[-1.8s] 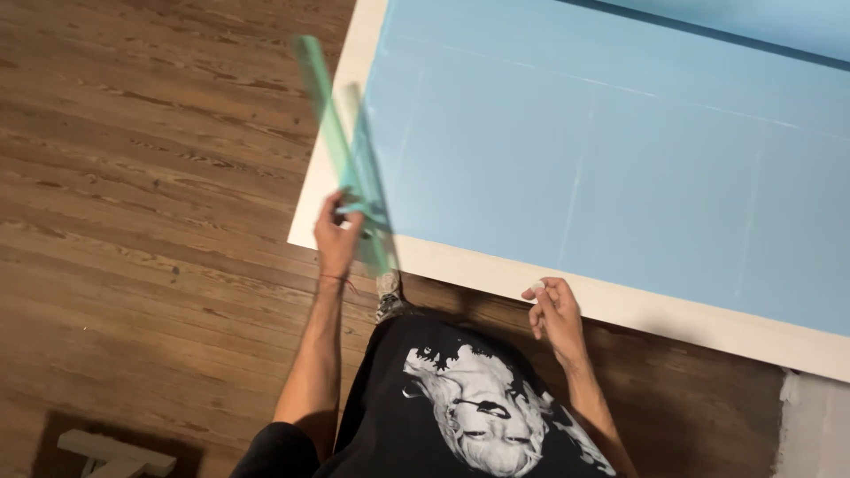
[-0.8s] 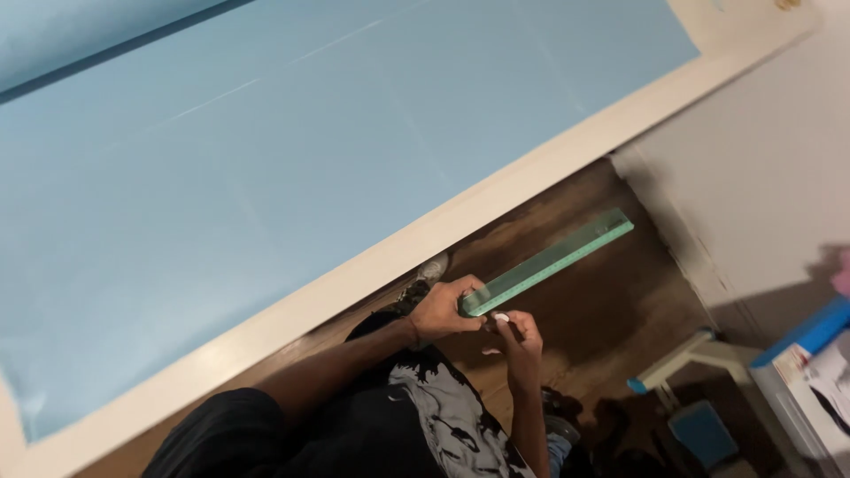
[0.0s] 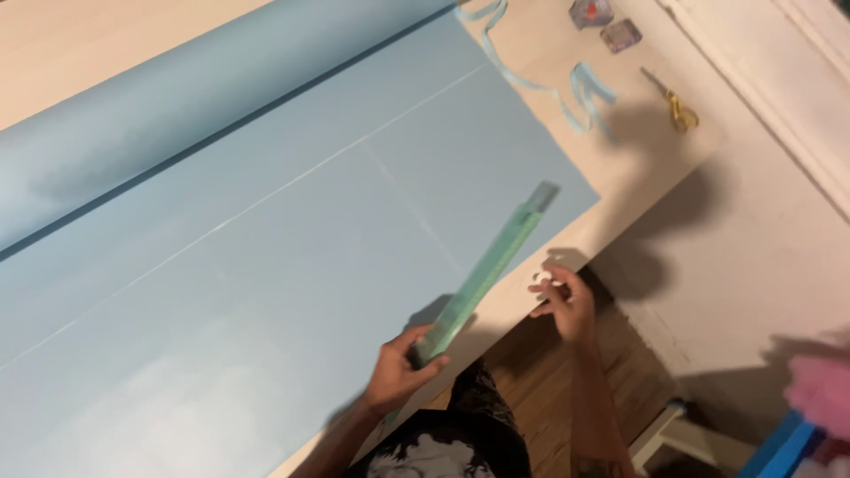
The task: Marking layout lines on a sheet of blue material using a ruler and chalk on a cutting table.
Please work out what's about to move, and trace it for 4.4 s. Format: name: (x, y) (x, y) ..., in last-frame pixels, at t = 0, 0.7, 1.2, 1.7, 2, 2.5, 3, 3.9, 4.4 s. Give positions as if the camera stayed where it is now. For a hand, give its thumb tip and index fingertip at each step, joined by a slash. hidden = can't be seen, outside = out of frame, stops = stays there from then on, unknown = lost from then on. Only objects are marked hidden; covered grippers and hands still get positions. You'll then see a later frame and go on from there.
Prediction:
green transparent ruler: (475, 288) (472, 219) (469, 234) (479, 225) (480, 212) (485, 171) (571, 240) (581, 237) (585, 232)
round white tailor's chalk: (543, 276) (595, 142) stops
small pinkish-red chalk piece: (592, 11) (592, 11) (581, 2) (580, 6) outside hidden hidden hidden hidden
left hand: (445, 360)/(440, 328) (505, 257)/(475, 248) (511, 264)/(480, 267) (515, 257)/(485, 258) (507, 255)/(487, 247) (506, 222)/(495, 218) (572, 284)/(554, 278) (536, 238)/(539, 198) (541, 236)/(545, 193)
right hand: (545, 281)/(541, 266) (603, 51)/(597, 41) (581, 7)/outside (587, 6)/outside outside (604, 93)/(609, 82) (570, 258)/(569, 254) (618, 281)/(612, 278) (621, 271)/(617, 272)

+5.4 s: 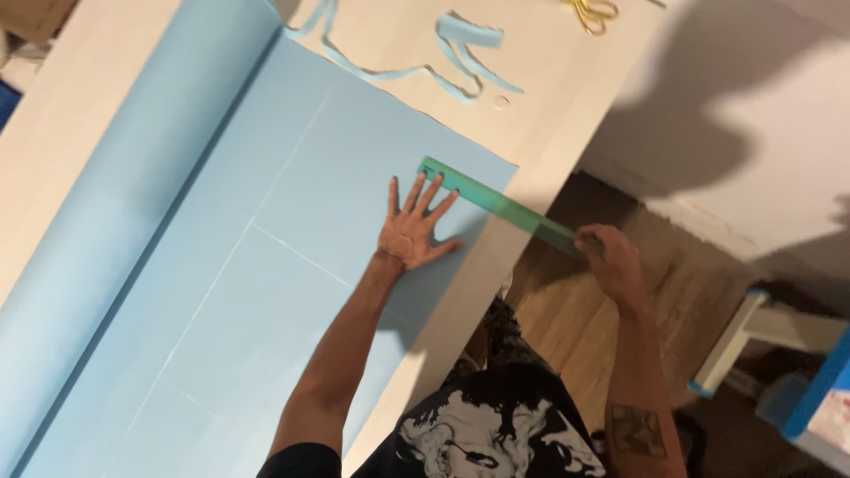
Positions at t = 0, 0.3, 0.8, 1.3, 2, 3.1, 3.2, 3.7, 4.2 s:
right hand: (576, 240)/(579, 234) (561, 229)/(563, 228) (456, 257)/(456, 251) (454, 260)/(456, 257) (453, 259)/(456, 258) (454, 260)/(457, 256) (454, 258)/(455, 254) (454, 258)/(456, 250) (451, 258)/(453, 256)

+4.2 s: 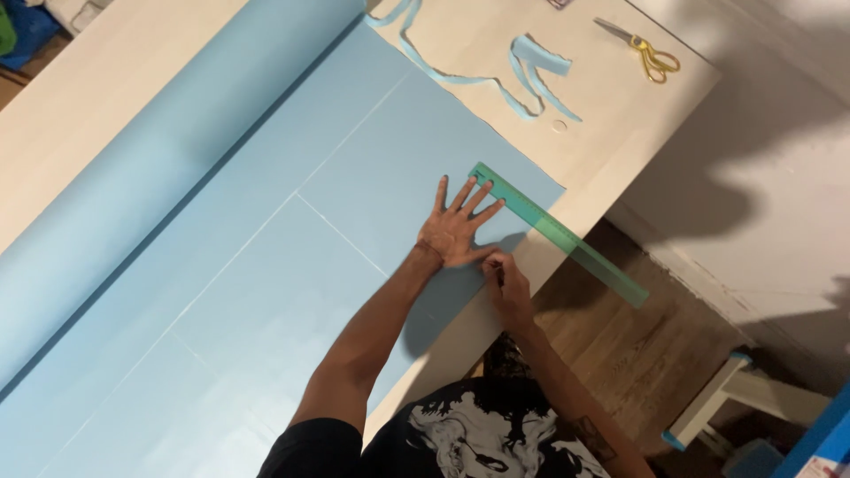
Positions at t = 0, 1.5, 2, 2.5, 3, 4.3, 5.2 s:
green transparent ruler: (559, 235) (554, 223) (553, 226) (553, 226) (553, 226) (553, 230) (508, 288)
left hand: (499, 251)/(507, 201) (497, 250)/(504, 195) (499, 249)/(503, 197) (498, 249)/(502, 198) (499, 250)/(502, 196) (499, 249)/(502, 197) (454, 308)/(458, 254)
right hand: (488, 264)/(490, 262) (486, 157)/(487, 153) (490, 159)/(490, 157) (490, 156)/(492, 153) (488, 151)/(496, 149) (622, 230)/(625, 230) (579, 313)/(577, 319)

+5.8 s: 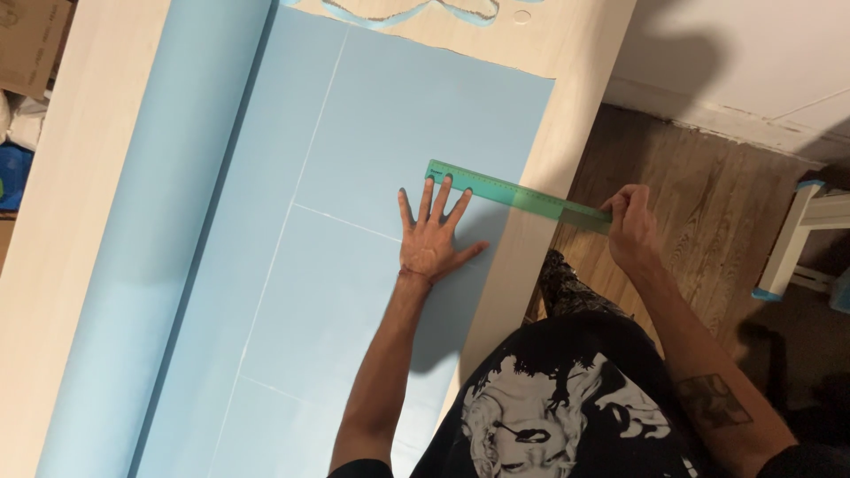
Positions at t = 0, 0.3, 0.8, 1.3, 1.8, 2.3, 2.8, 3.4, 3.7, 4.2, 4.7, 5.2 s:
green transparent ruler: (534, 202) (535, 201) (537, 201) (532, 198) (525, 197) (522, 197) (523, 197) (526, 194) (529, 198) (514, 236) (515, 254) (519, 254)
small pinkish-red chalk piece: hidden hidden (506, 146) (445, 153) (444, 150) (446, 149) (446, 149) hidden hidden hidden hidden hidden
left hand: (489, 246)/(471, 191) (490, 246)/(471, 190) (486, 244)/(470, 189) (488, 243)/(468, 186) (486, 243)/(468, 186) (484, 243)/(466, 187) (486, 243)/(467, 187) (488, 241)/(467, 182) (492, 249)/(468, 186) (472, 287)/(452, 228) (469, 298)/(452, 242) (468, 296)/(454, 243)
right hand: (619, 195)/(617, 201) (629, 186)/(630, 191) (507, 141)/(514, 133) (445, 146)/(444, 143) (445, 144)/(444, 142) (442, 144)/(443, 139) (443, 148)/(444, 143) (518, 110)/(523, 107) (605, 188)/(601, 188) (569, 228)/(571, 224) (566, 243)/(568, 242) (568, 244)/(571, 242)

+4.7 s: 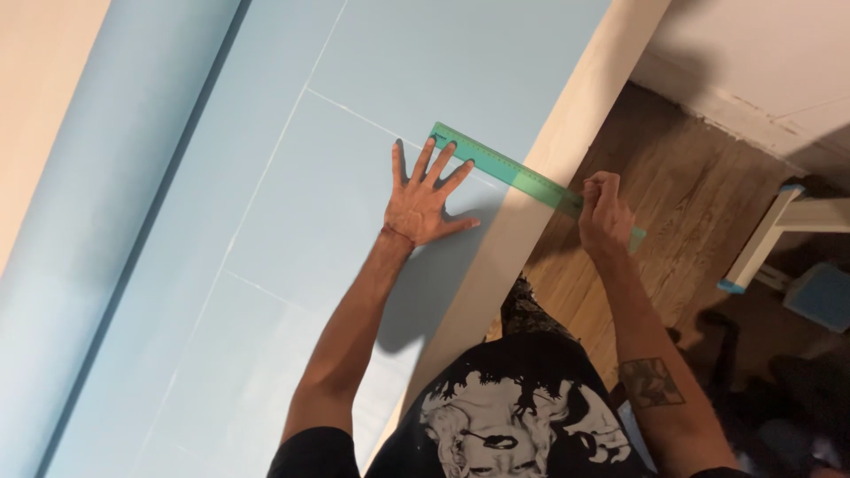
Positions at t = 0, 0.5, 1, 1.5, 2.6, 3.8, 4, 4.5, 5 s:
green transparent ruler: (537, 186) (540, 188) (539, 190) (538, 187) (520, 183) (520, 181) (526, 187) (531, 185) (495, 229)
small pinkish-red chalk piece: hidden hidden hidden (534, 88) (438, 119) (446, 94) hidden hidden hidden
left hand: (482, 225)/(475, 164) (480, 224)/(477, 165) (480, 223)/(474, 165) (482, 221)/(472, 162) (475, 221)/(467, 162) (475, 222)/(466, 159) (477, 222)/(469, 164) (477, 222)/(469, 165) (448, 264)/(438, 214)
right hand: (588, 184)/(590, 183) (589, 185)/(591, 185) (594, 182)/(593, 184) (536, 87)/(540, 85) (443, 117)/(443, 120) (444, 97)/(453, 95) (539, 108)/(543, 110) (614, 182)/(614, 184) (578, 234)/(572, 235)

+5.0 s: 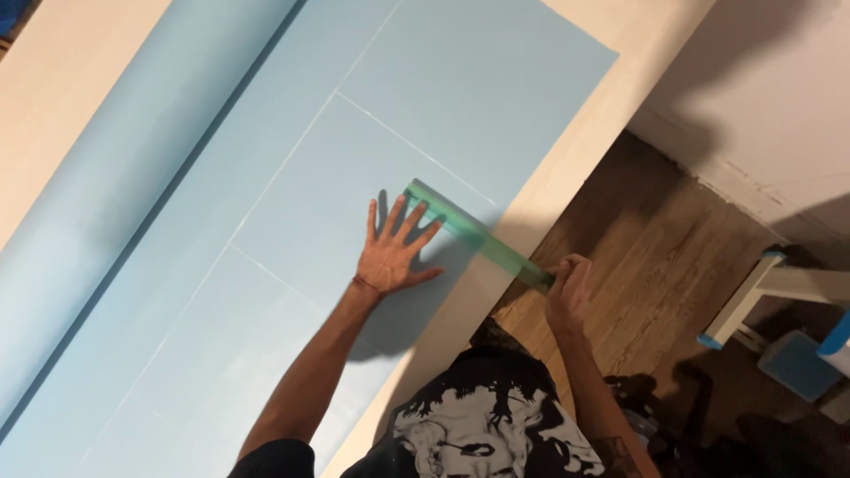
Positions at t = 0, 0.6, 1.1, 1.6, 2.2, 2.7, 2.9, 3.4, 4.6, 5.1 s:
small pinkish-red chalk piece: hidden hidden hidden hidden hidden (443, 201) (434, 186) (434, 180) (439, 175) hidden
right hand: (568, 260)/(563, 262) (545, 292)/(543, 291) (468, 285)/(472, 281) (466, 283)/(472, 280) (465, 284)/(471, 279) (447, 200)/(444, 197) (434, 182)/(435, 184) (434, 177)/(435, 177) (433, 177)/(439, 171) (562, 249)/(565, 252)

